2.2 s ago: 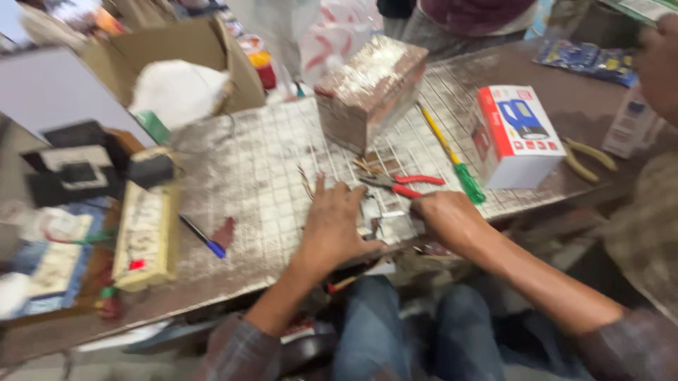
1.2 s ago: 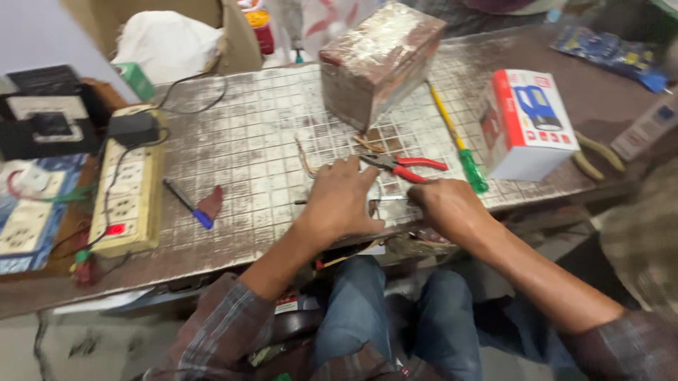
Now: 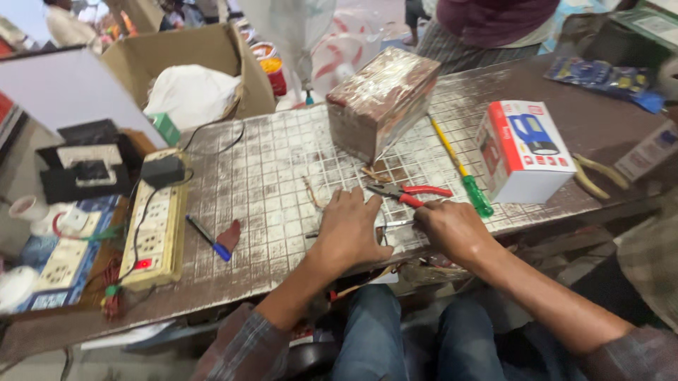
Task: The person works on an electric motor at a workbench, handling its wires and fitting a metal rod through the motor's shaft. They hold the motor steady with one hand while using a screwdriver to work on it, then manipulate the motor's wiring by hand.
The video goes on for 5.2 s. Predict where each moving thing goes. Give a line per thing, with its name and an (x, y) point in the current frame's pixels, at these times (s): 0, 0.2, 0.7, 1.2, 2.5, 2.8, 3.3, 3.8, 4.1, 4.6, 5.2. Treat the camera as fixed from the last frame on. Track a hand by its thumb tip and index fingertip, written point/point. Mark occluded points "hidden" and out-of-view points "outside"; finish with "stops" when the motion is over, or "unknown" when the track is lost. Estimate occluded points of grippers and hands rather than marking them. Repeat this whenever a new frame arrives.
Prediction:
small metal electric motor: (377, 230) (375, 230) (375, 235) (374, 231) (345, 235) (345, 236) (340, 236) (339, 231) (330, 220) stops
left hand: (390, 248)/(375, 206) (385, 248)/(373, 201) (386, 256)/(372, 208) (384, 258)/(376, 202) (389, 227)/(382, 221) (385, 232)/(379, 222) (385, 237)/(376, 223) (384, 237)/(379, 227) (387, 238)/(382, 227) stops
right hand: (425, 227)/(426, 220) (425, 230)/(422, 224) (424, 237)/(419, 228) (427, 239)/(422, 232) (401, 225)/(399, 230) (400, 230)/(399, 228) (398, 234)/(399, 229) (399, 234)/(400, 233) (402, 236)/(402, 234) (403, 234)/(402, 230) (402, 234)/(402, 227)

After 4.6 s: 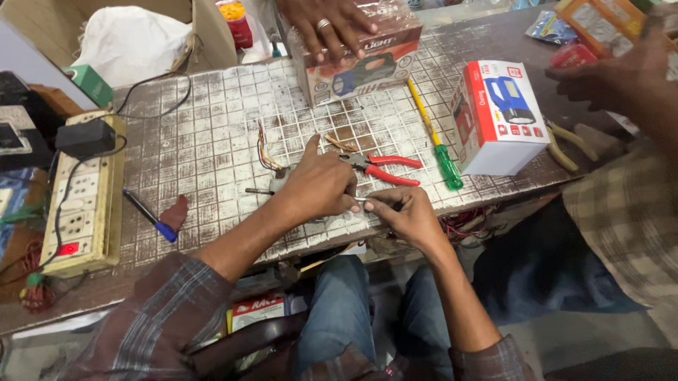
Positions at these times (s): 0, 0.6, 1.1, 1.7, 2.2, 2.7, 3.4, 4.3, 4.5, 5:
small metal electric motor: (290, 190) (287, 190) (285, 192) (285, 194) (287, 195) (321, 207) (324, 203) (322, 204) (319, 205) (315, 205)
left hand: (354, 211)/(343, 198) (356, 211)/(346, 199) (354, 211)/(345, 198) (355, 209)/(347, 205) (366, 201)/(362, 183) (370, 142)/(363, 140) (370, 133)/(360, 128) (329, 157)/(316, 176) (326, 157)/(315, 176) (322, 160)/(311, 177)
right hand: (368, 204)/(367, 199) (366, 204)/(367, 196) (368, 208)/(368, 201) (372, 205)/(369, 210) (371, 207)/(370, 199) (379, 194)/(378, 189) (386, 193)/(385, 189) (386, 193)/(383, 188) (383, 196)/(384, 188) (379, 198)/(380, 191)

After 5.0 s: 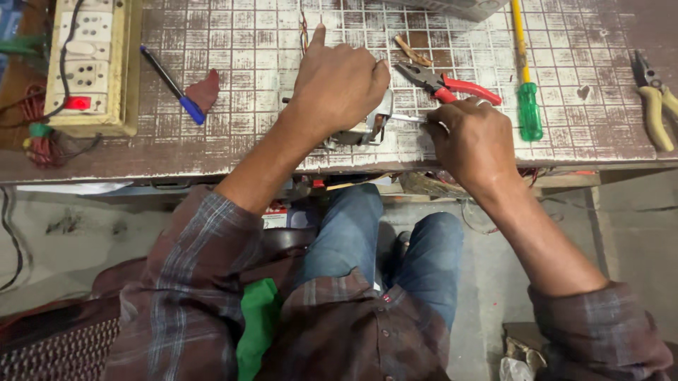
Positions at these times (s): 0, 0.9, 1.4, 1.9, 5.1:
small metal electric motor: (358, 119) (351, 118) (348, 119) (353, 100) (353, 100)
red-handled pliers: (446, 88) (446, 88) (456, 97) (458, 99) (457, 88)
left hand: (380, 64)/(359, 84) (374, 68)/(352, 88) (380, 72)/(358, 92) (440, 33)/(443, 20) outside
right hand: (431, 128)/(433, 120) (419, 138)/(429, 112) (445, 122)/(475, 102) (444, 122)/(469, 106) (456, 119)/(483, 109)

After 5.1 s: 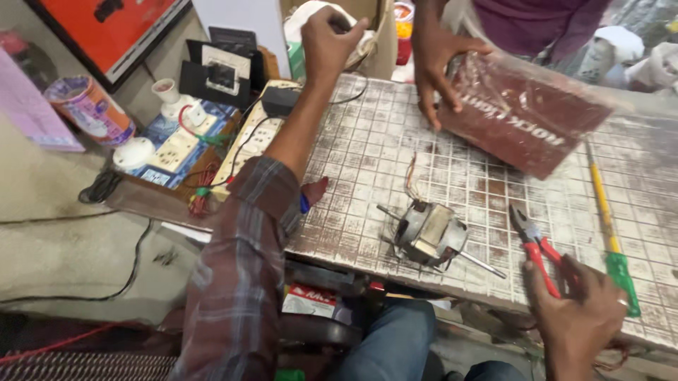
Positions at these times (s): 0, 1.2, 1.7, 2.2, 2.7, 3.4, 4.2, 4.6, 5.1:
small metal electric motor: (430, 234) (430, 234) (430, 234) (430, 234) (430, 234) (430, 234) (441, 240) stops
dark red sandpaper scrap: (315, 190) (315, 190) (315, 190) (315, 190) (391, 241) (527, 332) (474, 297) (479, 286) (472, 295)
right hand: (533, 271)/(565, 270) (532, 273)/(564, 272) (539, 273)/(574, 266) (541, 276)/(572, 269) (538, 277)/(569, 272) (522, 337)/(554, 337) (477, 298)/(483, 282) (479, 284)/(485, 278) (474, 294)/(485, 290)

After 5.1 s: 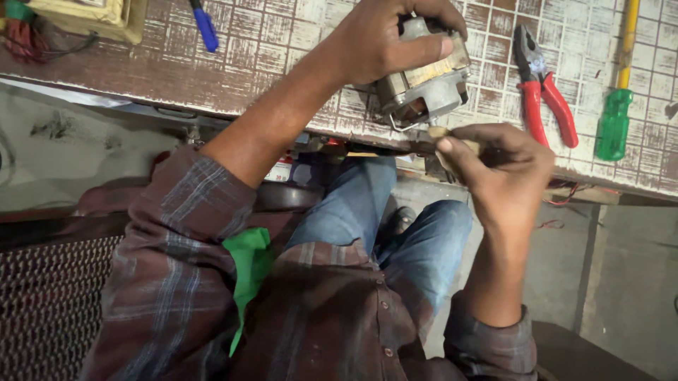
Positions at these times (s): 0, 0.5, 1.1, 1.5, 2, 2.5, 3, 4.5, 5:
dark red sandpaper scrap: (445, 142) (441, 126) (424, 148) (417, 145) (418, 139) (419, 158) (473, 142) hidden hidden
left hand: (446, 49)/(455, 35) (447, 50)/(454, 32) (449, 50)/(456, 27) (447, 50)/(456, 29) (447, 52)/(453, 35) (433, 44)/(427, 25) (435, 45)/(447, 21) (430, 43)/(440, 29) (431, 38)/(444, 25)
right hand: (447, 141)/(461, 136) (440, 135)/(450, 121) (441, 130)/(444, 122) (435, 129)/(446, 127) (433, 128)/(446, 126) (436, 149)/(461, 128) (496, 151)/(501, 131) (424, 123)/(438, 111) (422, 129)/(433, 111)

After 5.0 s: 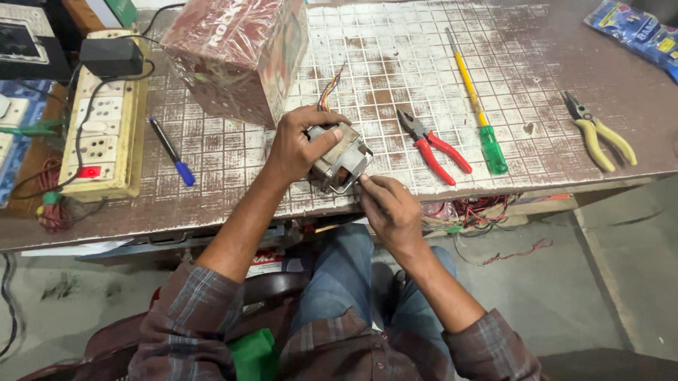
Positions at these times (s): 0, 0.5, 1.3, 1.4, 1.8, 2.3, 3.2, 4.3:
left hand: (339, 133)/(347, 123) (340, 133)/(346, 120) (336, 136)/(343, 123) (337, 136)/(343, 123) (336, 138)/(342, 123) (337, 137)/(344, 123) (341, 134)/(348, 122) (342, 129)/(346, 108)
right hand: (363, 192)/(364, 177) (361, 189)/(366, 177) (363, 186)/(365, 178) (362, 183)/(361, 181) (362, 188)/(365, 181) (362, 187)/(367, 185) (361, 187)/(369, 186) (392, 182)/(392, 175)

